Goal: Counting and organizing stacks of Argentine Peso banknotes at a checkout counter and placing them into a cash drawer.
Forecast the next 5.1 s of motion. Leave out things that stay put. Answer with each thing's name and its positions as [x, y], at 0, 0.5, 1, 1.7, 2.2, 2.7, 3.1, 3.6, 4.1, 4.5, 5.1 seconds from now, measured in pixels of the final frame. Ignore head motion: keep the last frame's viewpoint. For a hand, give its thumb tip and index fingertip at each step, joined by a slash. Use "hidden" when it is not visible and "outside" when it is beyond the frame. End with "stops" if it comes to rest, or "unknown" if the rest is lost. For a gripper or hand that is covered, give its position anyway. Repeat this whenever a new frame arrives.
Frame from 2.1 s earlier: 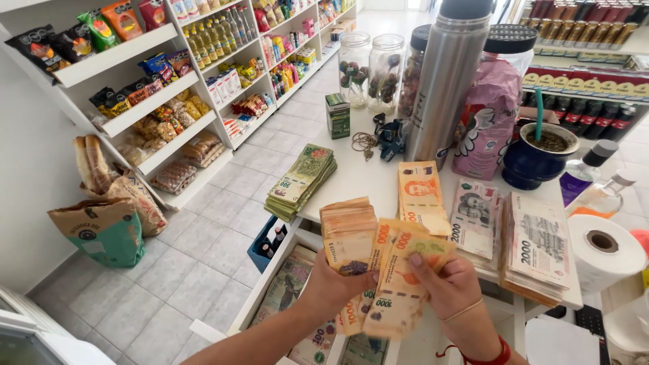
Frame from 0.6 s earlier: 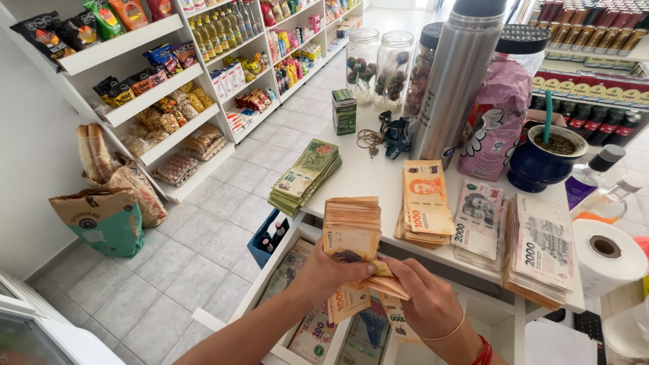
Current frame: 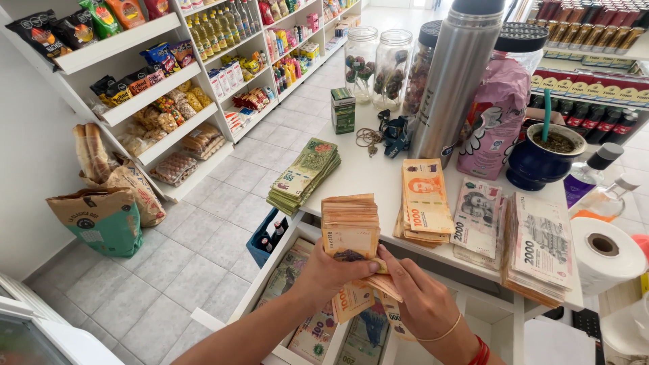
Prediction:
thick stack of orange 1000-peso notes: [350, 249] [349, 249] [345, 244] [349, 250] [341, 241] [351, 250] [355, 250] [336, 232] [357, 251] [358, 250] [345, 244]
small bunch of orange 1000-peso notes: [391, 290] [390, 290] [388, 289] [391, 288] [396, 296] [406, 289] [403, 288] [385, 306] [404, 285] [407, 286] [450, 261]
left hand: [377, 265]/[375, 247] [378, 264]/[372, 246] [370, 250]/[368, 239] [376, 262]/[372, 244] [360, 243]/[364, 239] [378, 260]/[370, 243] [385, 273]/[377, 246] [369, 246]/[360, 231] [383, 276]/[384, 248] [374, 253]/[375, 250] [358, 236]/[349, 234]
right hand: [403, 279]/[383, 250] [389, 280]/[383, 249] [391, 281]/[382, 263] [401, 277]/[385, 253] [394, 274]/[392, 276] [406, 266]/[403, 253] [402, 267]/[396, 270] [395, 297]/[378, 280] [413, 260]/[407, 262] [404, 265]/[398, 257] [466, 256]/[470, 249]

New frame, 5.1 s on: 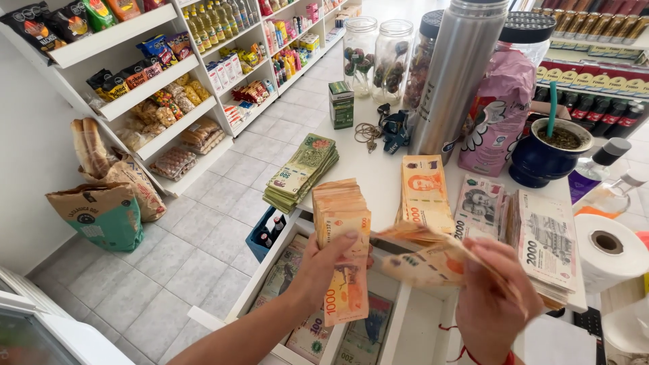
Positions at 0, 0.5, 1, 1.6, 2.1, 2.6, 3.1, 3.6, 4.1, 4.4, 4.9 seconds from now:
thick stack of orange 1000-peso notes: [343, 243] [330, 231] [358, 252] [351, 245] [333, 229] [336, 230] [337, 235] [343, 238] [358, 260] [370, 262] [361, 245]
small bunch of orange 1000-peso notes: [451, 262] [421, 287] [426, 263] [461, 259] [392, 318] [386, 317] [417, 285] [402, 288] [404, 294] [397, 288] [418, 279]
left hand: [356, 236]/[347, 233] [361, 240]/[349, 222] [373, 252]/[364, 240] [365, 237]/[364, 235] [363, 243]/[362, 235] [374, 252]/[368, 241] [380, 257]/[367, 237] [376, 250]/[370, 239] [382, 278]/[391, 248] [399, 300]/[396, 240] [372, 246]/[362, 235]
right hand: [467, 257]/[472, 249] [433, 272]/[430, 260] [439, 253]/[429, 250] [488, 242]/[486, 241] [388, 310]/[374, 298] [392, 299]/[372, 305] [423, 258]/[418, 254] [409, 263]/[405, 260] [406, 271]/[401, 265] [393, 293]/[385, 283] [431, 255]/[445, 246]

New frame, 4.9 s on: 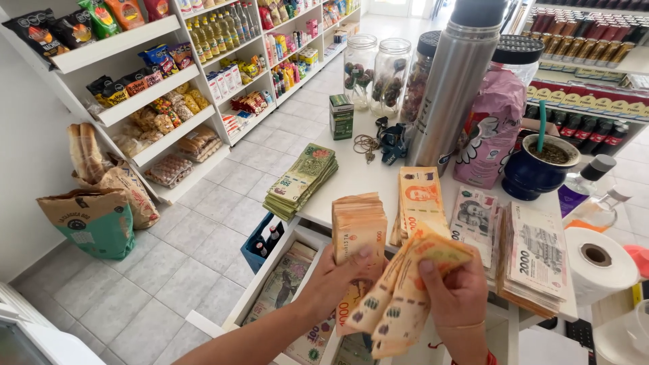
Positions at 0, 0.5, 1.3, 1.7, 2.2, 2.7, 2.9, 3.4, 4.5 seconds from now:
thick stack of orange 1000-peso notes: [359, 251] [377, 265] [337, 243] [340, 247] [356, 257] [364, 264] [362, 261] [354, 253] [334, 241]
small bunch of orange 1000-peso notes: [414, 286] [417, 265] [398, 249] [399, 251] [418, 272] [471, 271] [433, 280] [474, 267] [406, 312]
left hand: [370, 252]/[359, 242] [399, 295]/[397, 255] [368, 258]/[354, 240] [370, 258]/[361, 242] [380, 272]/[379, 254] [377, 265]/[372, 263] [384, 268]/[383, 255] [383, 270]/[369, 249] [374, 260]/[360, 243]
right hand: [426, 262]/[440, 254] [425, 259]/[434, 234] [432, 239]/[465, 203] [432, 263]/[452, 201] [405, 277]/[420, 235] [481, 249]/[469, 244] [411, 271]/[405, 259] [467, 247]/[465, 230] [397, 306]/[381, 289]

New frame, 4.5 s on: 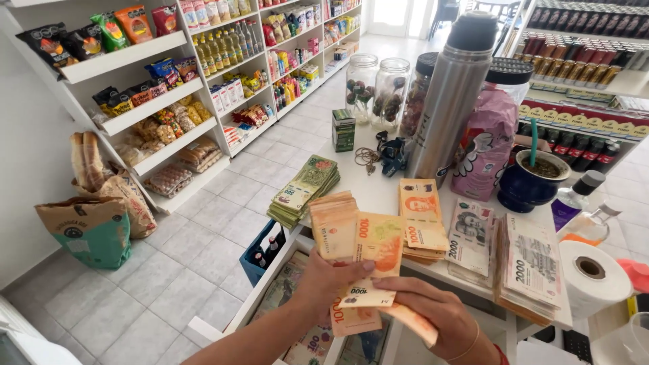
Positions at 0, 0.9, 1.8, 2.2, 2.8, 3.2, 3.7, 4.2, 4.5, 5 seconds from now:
thick stack of orange 1000-peso notes: [338, 248] [355, 263] [348, 260] [345, 263] [331, 257] [340, 262] [333, 250] [338, 256] [343, 261] [337, 251]
small bunch of orange 1000-peso notes: [408, 316] [421, 288] [412, 313] [410, 318] [410, 318] [416, 327] [418, 332] [435, 287] [407, 310] [403, 327]
left hand: [377, 267]/[362, 251] [365, 252]/[375, 247] [370, 267]/[366, 250] [369, 264]/[368, 253] [357, 261]/[346, 249] [359, 258]/[360, 252] [359, 258]/[350, 245] [366, 264]/[356, 249] [372, 272]/[365, 258] [370, 267]/[362, 253]
right hand: [399, 310]/[383, 294] [415, 280]/[413, 264] [402, 295]/[400, 281] [403, 300]/[406, 286] [398, 299]/[397, 292] [392, 318]/[375, 303] [400, 332]/[395, 325] [446, 277]/[447, 264] [397, 292]/[384, 283] [394, 317]/[383, 303]

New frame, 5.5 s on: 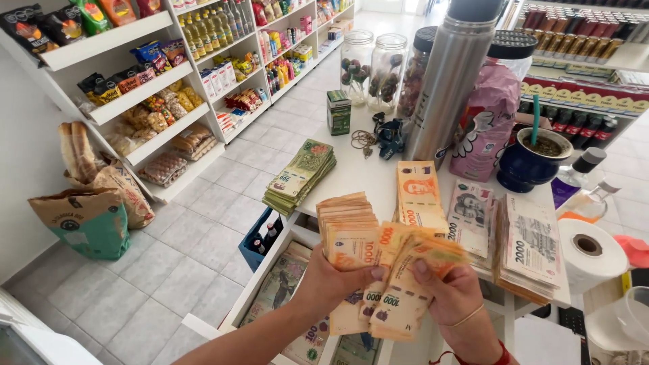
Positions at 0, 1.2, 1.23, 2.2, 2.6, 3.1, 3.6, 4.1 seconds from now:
thick stack of orange 1000-peso notes: [350, 253] [341, 240] [343, 240] [359, 256] [349, 250] [346, 250] [326, 238] [348, 253]
small bunch of orange 1000-peso notes: [414, 279] [425, 276] [423, 276] [403, 299] [425, 283] [468, 277] [441, 292] [426, 277]
left hand: [382, 273]/[377, 246] [362, 247]/[358, 235] [367, 252]/[358, 240] [384, 276]/[380, 255] [374, 259]/[362, 244] [373, 257]/[360, 239] [362, 249]/[349, 230] [362, 248]/[358, 239]
right hand: [418, 263]/[410, 248] [430, 257]/[427, 244] [426, 257]/[423, 246] [390, 307]/[395, 283] [432, 266]/[425, 266] [484, 272]/[489, 270] [446, 280]/[445, 264] [439, 259]/[431, 246]

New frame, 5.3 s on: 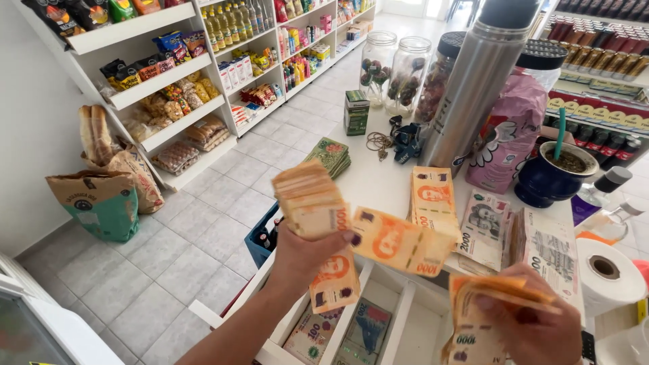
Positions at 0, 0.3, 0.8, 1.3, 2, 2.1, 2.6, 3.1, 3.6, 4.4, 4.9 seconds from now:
thick stack of orange 1000-peso notes: [317, 225] [359, 255] [359, 255] [337, 238] [361, 253] [363, 254] [365, 251] [353, 240] [365, 251] [336, 231] [360, 242]
small bunch of orange 1000-peso notes: [485, 309] [427, 308] [420, 301] [457, 299] [436, 281] [435, 292] [461, 284] [457, 296] [427, 300] [402, 314] [436, 288]
left hand: [353, 236]/[341, 214] [382, 285]/[376, 258] [384, 277]/[376, 256] [370, 255]/[356, 232] [374, 252]/[357, 250] [380, 257]/[357, 242] [386, 282]/[380, 256] [379, 261]/[367, 240] [381, 249]/[372, 238] [354, 229]/[356, 216] [389, 260]/[365, 241]
right hand: [480, 294]/[485, 290] [427, 309]/[426, 296] [417, 292]/[413, 280] [458, 276]/[462, 261] [438, 285]/[438, 270] [439, 280]/[439, 272] [470, 254]/[469, 257] [458, 289]/[462, 283] [421, 284]/[424, 276] [392, 303]/[387, 286] [441, 261]/[431, 258]

